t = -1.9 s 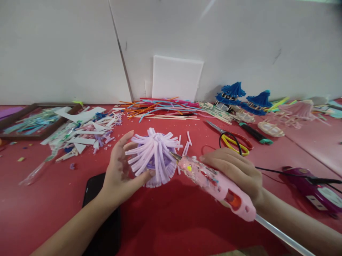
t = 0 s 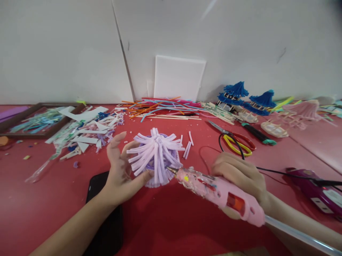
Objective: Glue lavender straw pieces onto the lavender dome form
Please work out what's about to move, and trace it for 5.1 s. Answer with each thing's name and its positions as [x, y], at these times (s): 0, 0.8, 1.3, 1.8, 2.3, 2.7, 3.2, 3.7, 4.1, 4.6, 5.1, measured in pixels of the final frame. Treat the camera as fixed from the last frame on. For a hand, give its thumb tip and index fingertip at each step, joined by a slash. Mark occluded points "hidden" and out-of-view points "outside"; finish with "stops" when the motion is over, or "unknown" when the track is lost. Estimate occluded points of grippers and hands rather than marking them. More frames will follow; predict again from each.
pink hot glue gun: [220, 193] [221, 188] [223, 150] [217, 157] stops
lavender dome form: [156, 158] [155, 156] [149, 151] [158, 162] [159, 167] stops
lavender straw piece: [191, 138] [191, 138] [191, 138] [191, 138] [188, 114] [204, 128] [199, 123] [203, 141] [186, 155] [184, 139] [174, 164]
left hand: [155, 169]/[131, 137] [154, 171]/[127, 138] [149, 161]/[119, 136] [158, 173]/[137, 140] [89, 105]/[102, 100] [168, 123]/[171, 131] [165, 126]/[169, 131] [152, 130]/[167, 139] [157, 135]/[170, 145] [151, 118]/[158, 96] [164, 151]/[165, 132]
right hand: [222, 186]/[216, 185] [218, 179]/[213, 179] [222, 152]/[219, 148] [212, 140]/[208, 138] [186, 111]/[182, 115] [190, 108]/[193, 119] [173, 133]/[179, 131] [180, 151]/[193, 152] [200, 161]/[202, 169] [194, 151]/[194, 157] [186, 173]/[182, 175]

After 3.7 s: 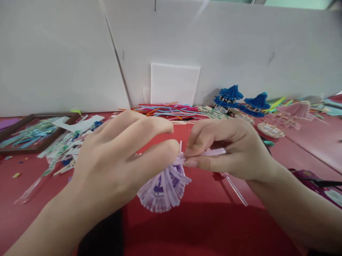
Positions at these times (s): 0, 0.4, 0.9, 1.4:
lavender straw piece: [206, 153] [189, 167] [185, 149] [175, 175]
left hand: [152, 144]/[168, 153] [158, 150]/[172, 160] [151, 132]/[156, 108] [166, 164]/[166, 143]
right hand: [183, 166]/[197, 168] [205, 177]/[208, 186] [197, 163]/[197, 170] [189, 185]/[185, 188]

